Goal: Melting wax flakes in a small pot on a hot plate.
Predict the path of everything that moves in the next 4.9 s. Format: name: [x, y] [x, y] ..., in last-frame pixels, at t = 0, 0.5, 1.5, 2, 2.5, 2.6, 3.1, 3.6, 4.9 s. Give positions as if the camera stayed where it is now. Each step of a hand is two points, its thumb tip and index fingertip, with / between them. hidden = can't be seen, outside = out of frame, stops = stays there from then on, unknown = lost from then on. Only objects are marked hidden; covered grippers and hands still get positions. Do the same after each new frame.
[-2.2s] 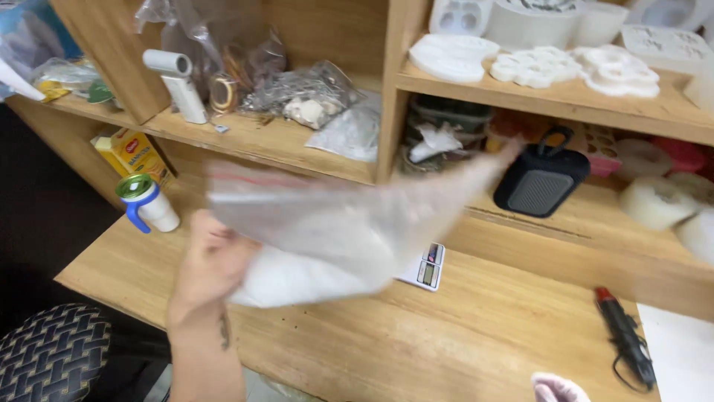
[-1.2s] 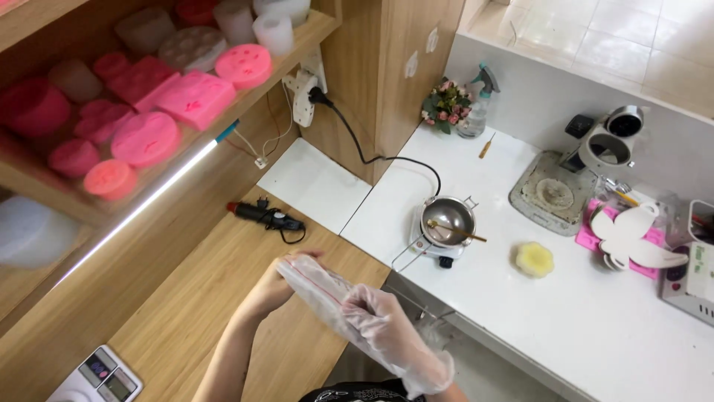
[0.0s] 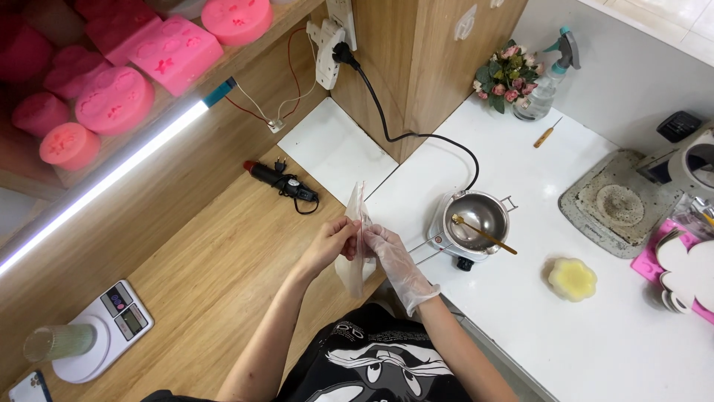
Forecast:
clear zip bag of white wax flakes: [357, 243] [361, 242] [368, 223] [368, 231] [363, 219] stops
left hand: [358, 222]/[356, 239] [355, 226]/[358, 239] [342, 214]/[343, 224] [347, 222]/[349, 233] [337, 190]/[343, 202] [341, 190]/[345, 203] [324, 211]/[329, 231] [341, 291]/[334, 299] [338, 308]/[307, 265]
right hand: [366, 230]/[357, 241] [361, 230]/[355, 249] [352, 227]/[352, 231] [350, 218]/[348, 222] [361, 183]/[362, 190] [360, 179]/[365, 188] [476, 165]/[476, 176] [476, 188]/[469, 199] [378, 192]/[368, 196]

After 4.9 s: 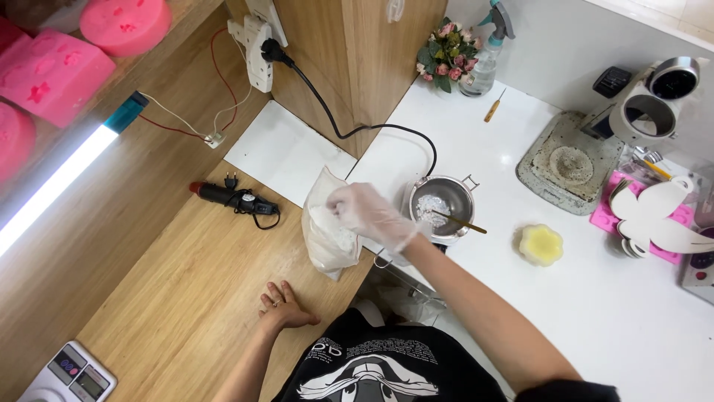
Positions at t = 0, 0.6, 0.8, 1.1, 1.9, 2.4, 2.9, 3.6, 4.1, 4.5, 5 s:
right hand: [341, 200]/[331, 205] [323, 224]/[329, 217] [339, 223]/[338, 224] [349, 204]/[370, 210] [445, 191]/[438, 185] [446, 235]/[442, 231] [445, 233]/[443, 234] [447, 195]/[449, 194] [320, 224]/[316, 220] [334, 233]/[332, 218] [345, 212]/[368, 222]

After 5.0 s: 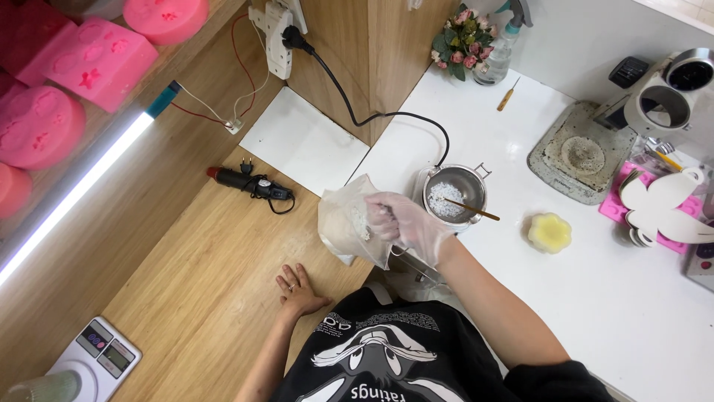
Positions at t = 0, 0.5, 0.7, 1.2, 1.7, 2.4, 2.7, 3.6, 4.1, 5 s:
right hand: [367, 199]/[391, 209] [458, 161]/[448, 176] [456, 172]/[453, 185] [438, 178]/[434, 176] [344, 223]/[346, 222] [349, 214]/[352, 218] [414, 172]/[423, 181] [442, 189]/[446, 189] [342, 222]/[346, 220] [347, 215]/[358, 219]

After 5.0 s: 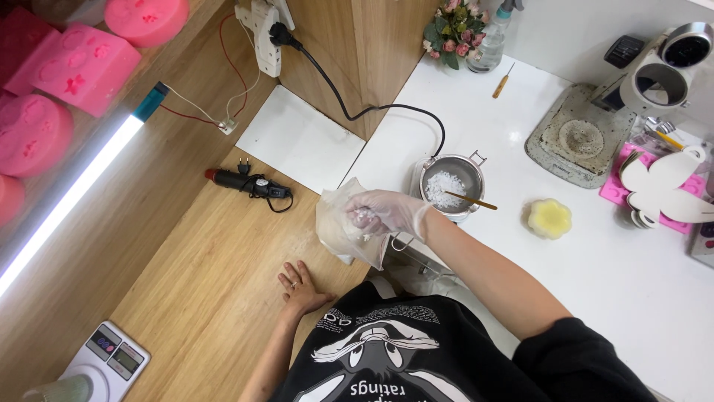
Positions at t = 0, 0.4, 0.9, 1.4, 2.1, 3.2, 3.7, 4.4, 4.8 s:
clear zip bag of white wax flakes: [348, 227] [348, 227] [348, 227] [348, 227] [329, 225] [334, 222] [333, 224] [339, 227] [344, 229]
left hand: [336, 297]/[298, 260] [335, 297]/[296, 263] [336, 298]/[296, 263] [309, 224]/[287, 206] [329, 174]/[326, 181] [290, 203]/[292, 196] [291, 200]/[292, 199] [316, 209]/[311, 195] [323, 204]/[321, 204]
right hand: [347, 210]/[359, 214] [440, 152]/[443, 165] [452, 168]/[448, 168] [450, 171]/[449, 172] [348, 270]/[382, 257] [381, 198]/[384, 198] [376, 203]/[377, 195] [371, 203]/[370, 202] [369, 205]/[369, 204]

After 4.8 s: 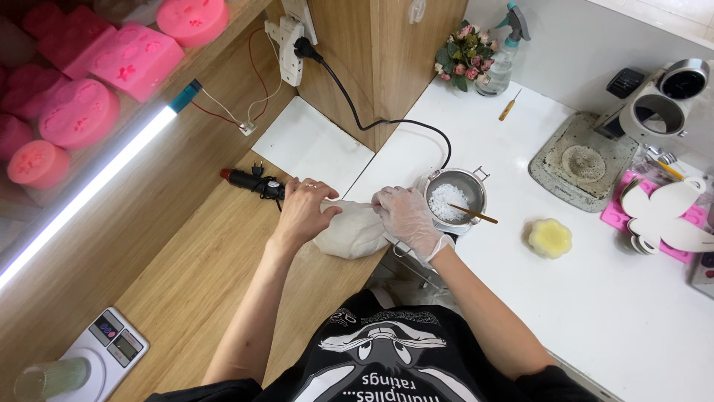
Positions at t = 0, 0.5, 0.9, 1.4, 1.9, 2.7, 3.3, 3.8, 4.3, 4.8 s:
left hand: [334, 205]/[333, 205] [349, 207]/[350, 206] [353, 205]/[353, 209] [347, 207]/[345, 211] [352, 208]/[351, 212] [366, 214]/[364, 216] [371, 214]/[368, 215] [357, 214]/[354, 216] [338, 218]/[332, 217] [347, 220]/[344, 219]

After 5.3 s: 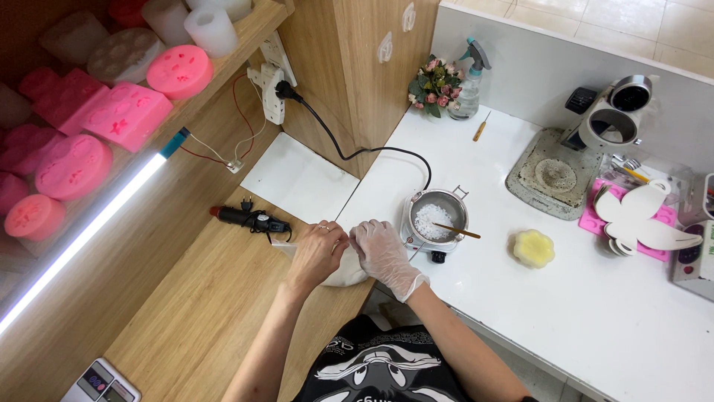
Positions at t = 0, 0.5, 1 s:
left hand: [346, 243]/[343, 243] [341, 239]/[340, 239] [298, 236]/[295, 238]

